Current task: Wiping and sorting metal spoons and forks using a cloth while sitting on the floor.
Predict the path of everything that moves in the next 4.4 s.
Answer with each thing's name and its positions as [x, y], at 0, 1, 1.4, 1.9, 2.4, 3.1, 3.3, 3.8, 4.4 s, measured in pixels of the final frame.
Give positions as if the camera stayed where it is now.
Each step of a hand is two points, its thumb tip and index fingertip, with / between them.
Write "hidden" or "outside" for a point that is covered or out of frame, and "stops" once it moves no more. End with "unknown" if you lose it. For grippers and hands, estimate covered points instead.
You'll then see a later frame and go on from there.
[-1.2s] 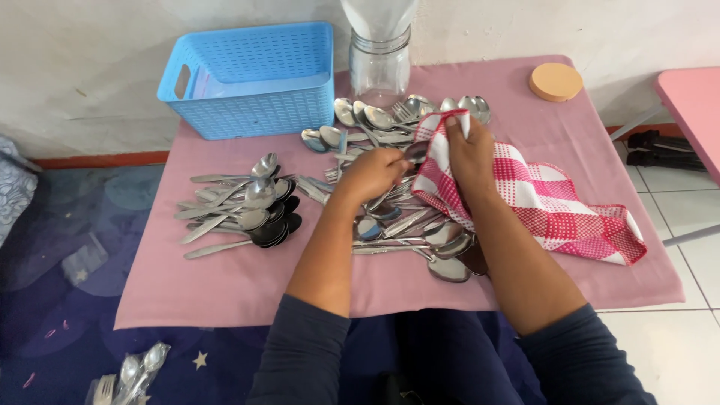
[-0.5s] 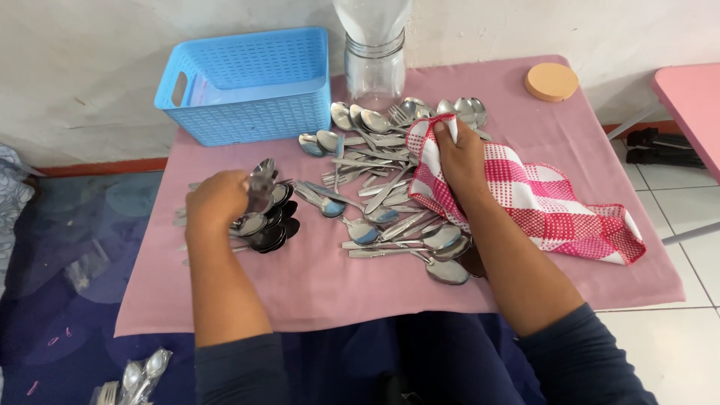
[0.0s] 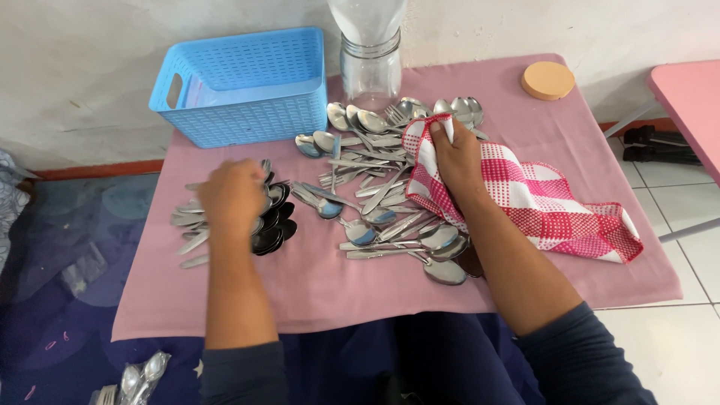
metal spoon: [314, 199] [348, 161] [328, 138] [376, 153] [418, 151] [422, 159] [419, 154] [430, 138] [415, 125]
left hand: [253, 188]/[262, 181] [355, 190]/[366, 192] [340, 153]/[349, 148] [386, 155]/[384, 148] [410, 168]/[412, 165] [411, 179]/[411, 179] [410, 173]/[411, 173] [413, 184]/[411, 185] [402, 174]/[405, 177]
right hand: [434, 126]/[429, 133] [450, 118]/[445, 132] [426, 130]/[426, 136] [441, 120]/[431, 136] [440, 121]/[443, 125] [451, 122]/[448, 126] [427, 131]/[429, 129] [436, 123]/[449, 121] [398, 159]/[406, 148]

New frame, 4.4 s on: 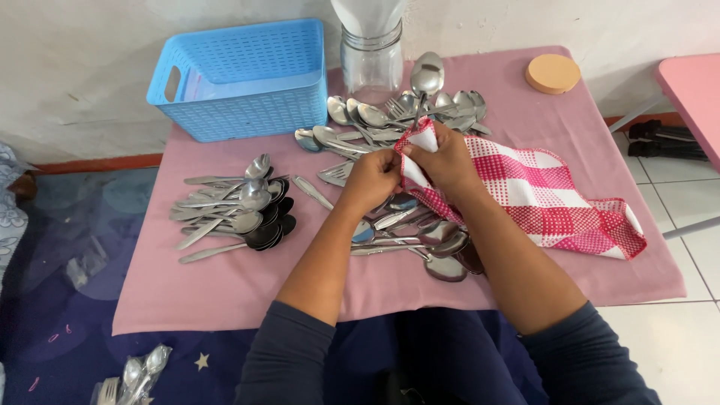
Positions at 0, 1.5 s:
metal spoon: [417, 118] [397, 187]
left hand: [404, 168]/[407, 171] [410, 174]/[404, 196]

